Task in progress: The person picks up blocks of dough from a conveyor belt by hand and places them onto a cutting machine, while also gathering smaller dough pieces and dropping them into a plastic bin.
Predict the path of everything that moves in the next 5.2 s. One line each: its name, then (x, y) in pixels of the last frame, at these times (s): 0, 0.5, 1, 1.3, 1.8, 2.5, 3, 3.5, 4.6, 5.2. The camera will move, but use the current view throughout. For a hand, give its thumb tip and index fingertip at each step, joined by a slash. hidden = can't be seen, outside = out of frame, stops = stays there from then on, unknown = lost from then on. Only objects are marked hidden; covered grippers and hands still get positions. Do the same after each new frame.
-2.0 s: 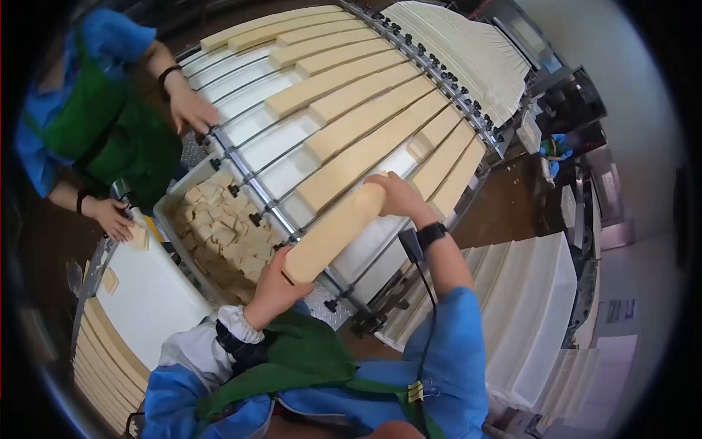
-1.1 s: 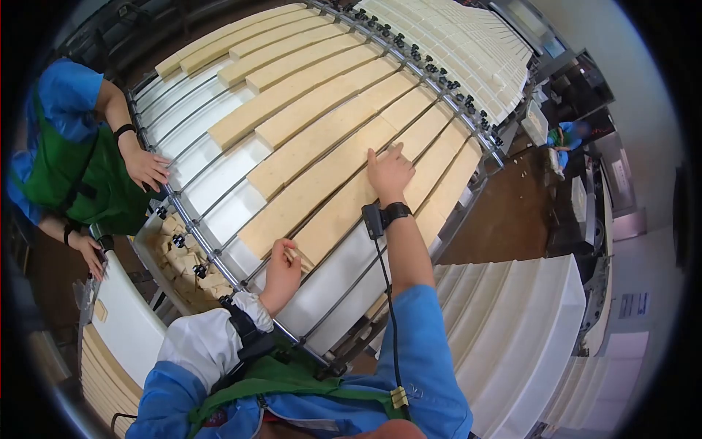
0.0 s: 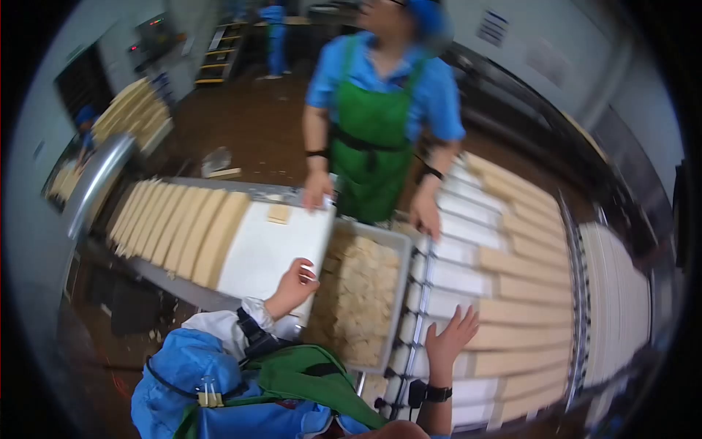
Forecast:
long dough block: (222, 238) (222, 238) (217, 241) (229, 243) (260, 270) (422, 390) (456, 398) (466, 394) (482, 391) (492, 389)
left hand: (316, 284)/(311, 266) (208, 286)/(198, 276) (205, 282)/(203, 270) (220, 285)/(212, 265) (234, 286)/(232, 263) (374, 401)/(389, 376) (419, 411)/(428, 389) (417, 401)/(431, 381) (420, 382)/(437, 369) (333, 305)/(335, 291)
right hand: (433, 327)/(458, 307) (240, 235)/(246, 216) (221, 212)/(233, 196) (234, 213)/(252, 199) (284, 279)/(298, 253) (456, 401)/(469, 379) (486, 394)/(492, 379) (489, 386)/(508, 380) (432, 398)/(451, 395) (430, 387)/(466, 380)

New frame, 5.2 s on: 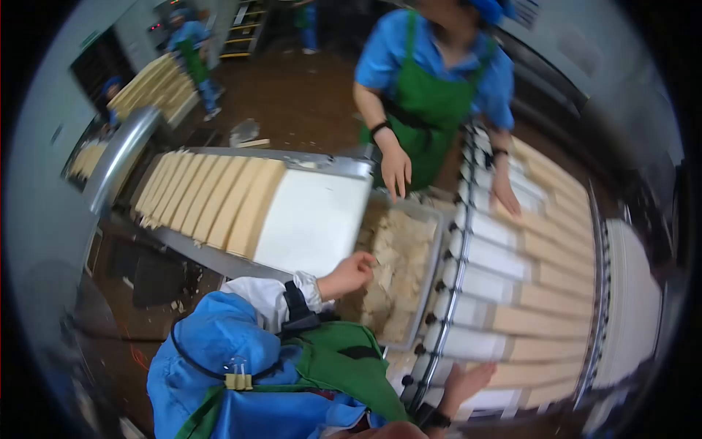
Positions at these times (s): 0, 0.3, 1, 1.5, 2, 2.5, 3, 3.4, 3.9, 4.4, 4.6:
long dough block: (257, 207) (257, 207) (252, 211) (256, 213) (298, 229) (372, 272) (454, 405) (495, 404) (523, 400) hidden hidden
left hand: (371, 275)/(373, 261) (302, 258)/(299, 246) (235, 254)/(234, 237) (241, 248)/(243, 237) (258, 257)/(261, 229) (325, 268)/(332, 240) (409, 418)/(427, 395) (463, 406)/(477, 392) (453, 398)/(467, 391) (371, 294)/(380, 282) (311, 269)/(318, 258)
right hand: (457, 367)/(492, 363) (460, 356)/(493, 347) (258, 179)/(269, 162) (260, 171)/(272, 160) (329, 210)/(353, 191) (405, 296)/(420, 272) (481, 414)/(496, 392) (506, 413)/(526, 397) (467, 401)/(491, 391) (449, 344)/(478, 327) (379, 307)/(394, 278)

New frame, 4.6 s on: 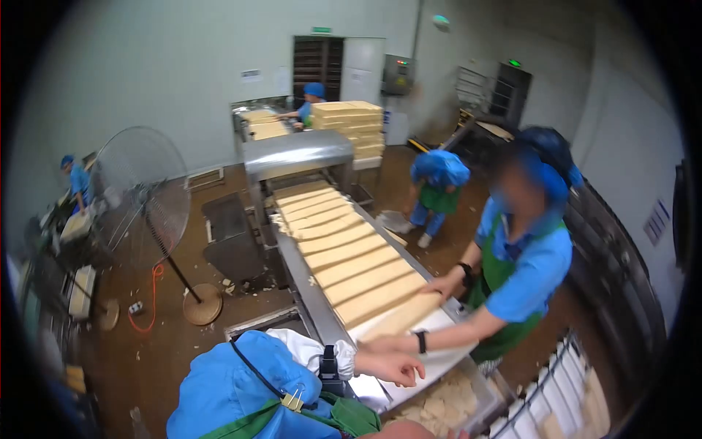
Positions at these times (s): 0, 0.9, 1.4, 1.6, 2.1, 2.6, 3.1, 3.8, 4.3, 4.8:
long dough block: (380, 300) (378, 320) (384, 322) (393, 336) (396, 358) outside outside outside hidden hidden
small dough slice: hidden hidden hidden hidden hidden hidden hidden outside (427, 420) hidden
left hand: (411, 384)/(420, 380) (338, 322)/(344, 306) (353, 318)/(356, 306) (357, 323)/(367, 307) (370, 341)/(385, 328) (465, 430)/(488, 413) outside/(506, 436) outside/(496, 435) (438, 412)/(443, 406) (384, 381)/(388, 376)
right hand: (427, 437)/(456, 424) (396, 280)/(413, 274) (405, 283)/(423, 280) (423, 308)/(444, 310) (426, 377)/(439, 365) outside outside outside outside outside

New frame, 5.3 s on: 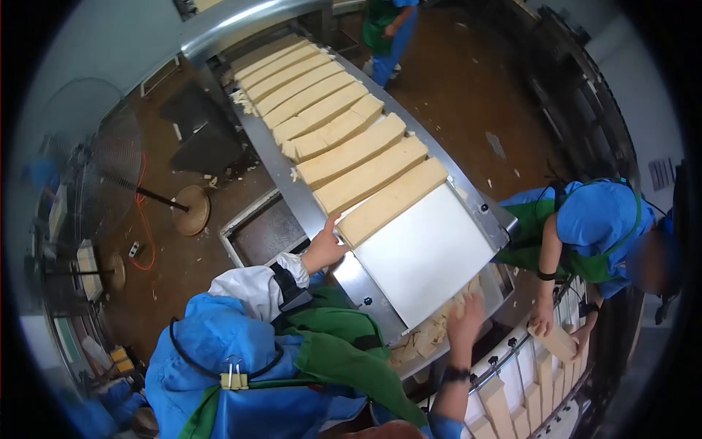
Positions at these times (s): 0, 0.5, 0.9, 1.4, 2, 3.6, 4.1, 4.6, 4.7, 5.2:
long dough block: (393, 202) (385, 204) (390, 204) (411, 259) (462, 421) hidden hidden hidden hidden hidden
long dough block: (352, 151) (352, 151) (352, 151) (352, 151) (352, 151) (352, 151) (352, 151) (377, 213) (376, 214) (401, 236)
left hand: (348, 248)/(339, 217) (347, 245)/(349, 217) (356, 242)/(356, 216) (370, 251)/(384, 231) (438, 413)/(464, 395) (432, 327)/(434, 313) (346, 261)/(344, 244) (344, 235)/(342, 203) (346, 234)/(342, 203) (357, 240)/(364, 214)
right hand: (456, 307)/(466, 295) (412, 174)/(433, 166) (416, 172)/(442, 166) (427, 288)/(457, 269) (459, 438)/(477, 432) (471, 382)/(508, 372) (416, 248)/(430, 229) (405, 166)/(424, 155) (407, 165)/(425, 155) (441, 208)/(462, 212)

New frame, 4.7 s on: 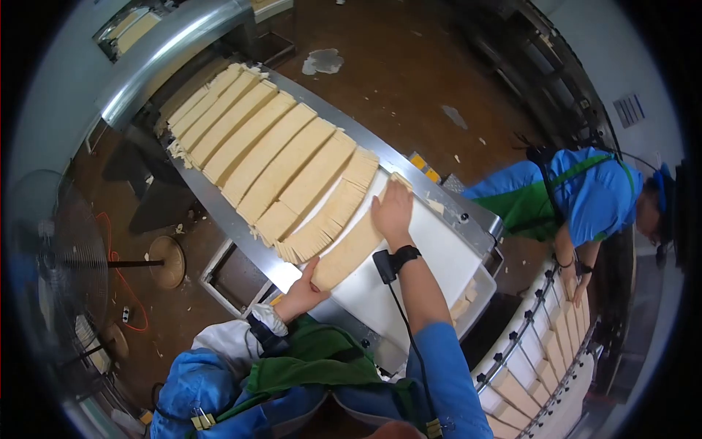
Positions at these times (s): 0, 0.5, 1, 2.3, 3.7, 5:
long dough block: (352, 248) (384, 267) (396, 289) (489, 402) (500, 414) hidden
long dough block: (306, 188) (306, 188) (306, 188) (306, 188) (306, 188) (350, 240)
left hand: (328, 295)/(314, 259) (341, 303)/(342, 271) (347, 303)/(352, 273) (491, 415)/(508, 396) (473, 406)/(478, 401) (324, 286)/(312, 261)
right hand: (375, 198)/(393, 180) (421, 233)/(443, 231) (440, 306)/(455, 279) (504, 408)/(515, 409) (467, 419)/(482, 418) (365, 196)/(383, 181)

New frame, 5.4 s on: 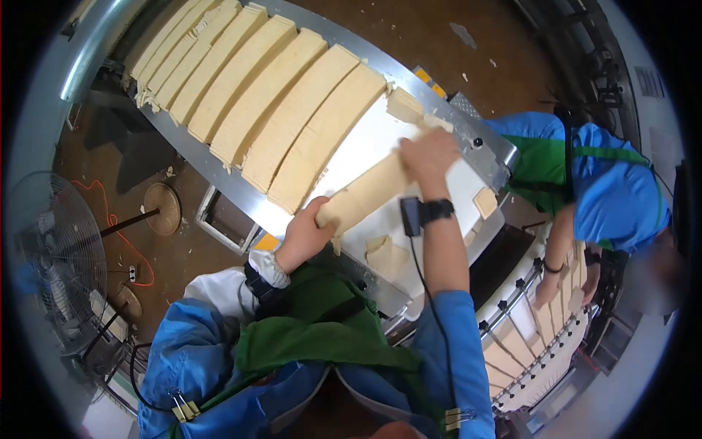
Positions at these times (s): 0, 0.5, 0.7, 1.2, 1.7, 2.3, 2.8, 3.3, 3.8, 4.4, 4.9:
long dough block: (370, 191) (429, 228) (442, 238) (508, 293) (558, 370) (553, 374) (558, 373) stops
square dough chunk: hidden hidden hidden hidden hidden hidden hidden (534, 334) (537, 335) (531, 374) (532, 359)
small dough slice: hidden hidden hidden hidden hidden hidden hidden hidden hidden (527, 320) (516, 337)
left hand: (333, 223)/(326, 198) (322, 224)/(327, 194) (363, 238)/(363, 196) (406, 249)/(416, 219) (520, 327)/(535, 312) (530, 334)/(531, 324) (525, 326)/(524, 324) (525, 327)/(525, 326) (525, 326)/(523, 325) (526, 323)/(523, 321) (518, 339)/(521, 324)
right hand: (409, 143)/(438, 140) (450, 226)/(471, 183) (448, 231)/(459, 190) (478, 258)/(486, 242) (526, 337)/(542, 325) (536, 344)/(538, 344) (530, 338)/(531, 336) (531, 336)/(531, 336) (534, 338)/(540, 338) (528, 378)/(533, 380) (528, 367)/(540, 366)

